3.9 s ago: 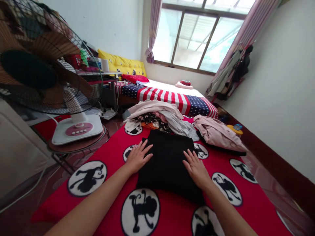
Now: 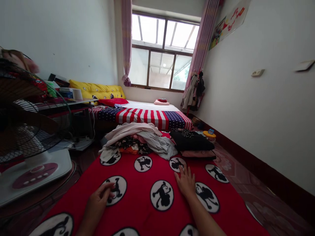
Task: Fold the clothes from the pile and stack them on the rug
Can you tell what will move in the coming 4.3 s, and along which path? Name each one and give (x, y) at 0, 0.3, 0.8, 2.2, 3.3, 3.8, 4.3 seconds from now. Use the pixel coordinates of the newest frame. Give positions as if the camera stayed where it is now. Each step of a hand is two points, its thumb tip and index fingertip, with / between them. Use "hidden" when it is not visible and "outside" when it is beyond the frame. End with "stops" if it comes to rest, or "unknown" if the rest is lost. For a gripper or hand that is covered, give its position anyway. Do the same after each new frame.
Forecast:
white buttoned jacket: (130, 131) (130, 131) (132, 130) (153, 200) (158, 207) (167, 213) (168, 198)
left hand: (112, 187)/(113, 184) (116, 188)/(119, 187) (124, 147)/(127, 142) outside outside/(133, 221) (135, 232)/(134, 226) (126, 168)/(128, 168)
right hand: (176, 173)/(180, 165) (176, 173)/(180, 166) (176, 174)/(181, 166) (182, 174)/(179, 165) (231, 217)/(229, 209) unknown

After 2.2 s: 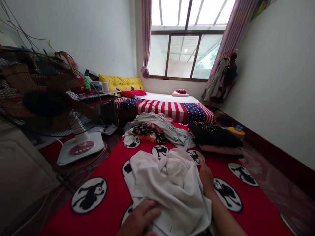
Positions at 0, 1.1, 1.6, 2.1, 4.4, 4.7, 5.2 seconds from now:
white buttoned jacket: (168, 185) (168, 196) (178, 205) (182, 191) (166, 208) (162, 201) (159, 193)
left hand: (157, 235)/(161, 216) (145, 216)/(151, 197) (153, 206)/(152, 200) (146, 152)/(147, 153) (114, 171)/(111, 177) (129, 170)/(127, 170) (144, 155)/(144, 151)
right hand: (200, 167)/(197, 158) (260, 220)/(258, 212) unknown

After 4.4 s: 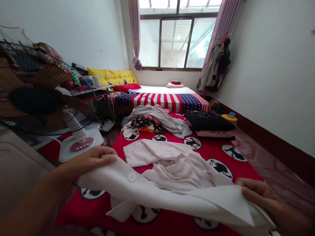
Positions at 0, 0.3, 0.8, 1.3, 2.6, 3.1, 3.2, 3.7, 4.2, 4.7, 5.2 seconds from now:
white buttoned jacket: (170, 180) (165, 181) (162, 176) (166, 178) (174, 176) stops
left hand: (119, 157)/(117, 164) (132, 159)/(130, 159) (145, 144)/(145, 141) (131, 155)/(137, 155) (146, 164)/(143, 168) (148, 167)/(150, 166) (150, 168)/(150, 167) (149, 167)/(149, 167) (148, 166)/(150, 166) (149, 167)/(152, 166) (147, 165)/(146, 168)
right hand: (236, 182)/(240, 196) (206, 162)/(205, 162) (188, 146)/(188, 143) (211, 172)/(209, 174) (150, 163)/(148, 165) (150, 165)/(149, 162) (151, 166)/(150, 163) (152, 165)/(150, 162) (153, 165)/(152, 165) (155, 168)/(151, 165) (152, 166)/(150, 167)

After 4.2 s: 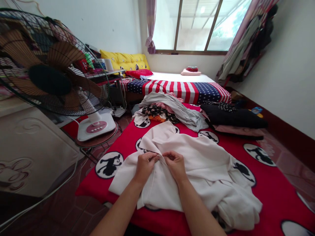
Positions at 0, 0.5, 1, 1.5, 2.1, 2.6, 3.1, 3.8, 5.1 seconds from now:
white buttoned jacket: (186, 172) (186, 172) (186, 172) (178, 170) stops
left hand: (158, 156)/(161, 156) (160, 157)/(162, 157) (157, 155)/(156, 157) (143, 148)/(139, 140) (171, 148)/(171, 150) (171, 150)/(171, 150) (170, 150)/(170, 150) (171, 158)/(172, 152) (173, 155)/(173, 150)
right hand: (164, 156)/(162, 156) (165, 159)/(162, 156) (162, 156)/(160, 158) (178, 161)/(177, 157) (175, 167)/(171, 169) (175, 157)/(172, 154) (170, 159)/(170, 157) (176, 155)/(175, 157) (176, 155)/(175, 156)

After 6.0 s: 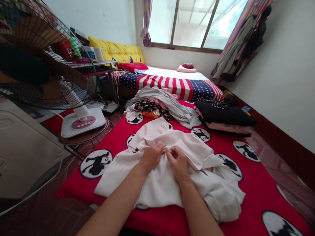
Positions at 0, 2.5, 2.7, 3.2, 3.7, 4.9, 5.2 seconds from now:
white buttoned jacket: (170, 168) (176, 160) (178, 167) (177, 166) (166, 174) (170, 159) (169, 158)
right hand: (167, 151)/(168, 153) (243, 109)/(246, 104) (220, 145)/(224, 139) (217, 181)/(214, 175) (226, 175)/(224, 175) (224, 119)/(230, 114) (209, 171)/(208, 159)

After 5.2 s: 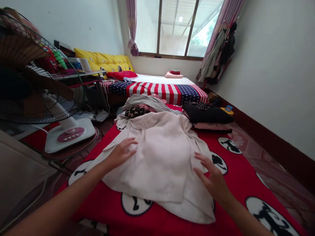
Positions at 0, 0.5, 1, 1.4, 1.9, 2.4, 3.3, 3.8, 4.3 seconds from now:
white buttoned jacket: (160, 161) (159, 157) (156, 152) (155, 148) (161, 161) (165, 170) (165, 166) (171, 165) (172, 167)
left hand: (136, 151)/(138, 145) (139, 194)/(141, 197) (140, 141)/(141, 131) (120, 184)/(137, 168) (158, 219)/(164, 213) (139, 171)/(139, 169) (166, 174)/(170, 166) (165, 153)/(163, 148) (170, 204)/(172, 186)
right hand: (196, 168)/(195, 157) (179, 200)/(173, 201) (166, 152)/(172, 135) (146, 185)/(142, 182) (207, 179)/(205, 178) (190, 167)/(194, 163) (205, 156)/(208, 157) unknown

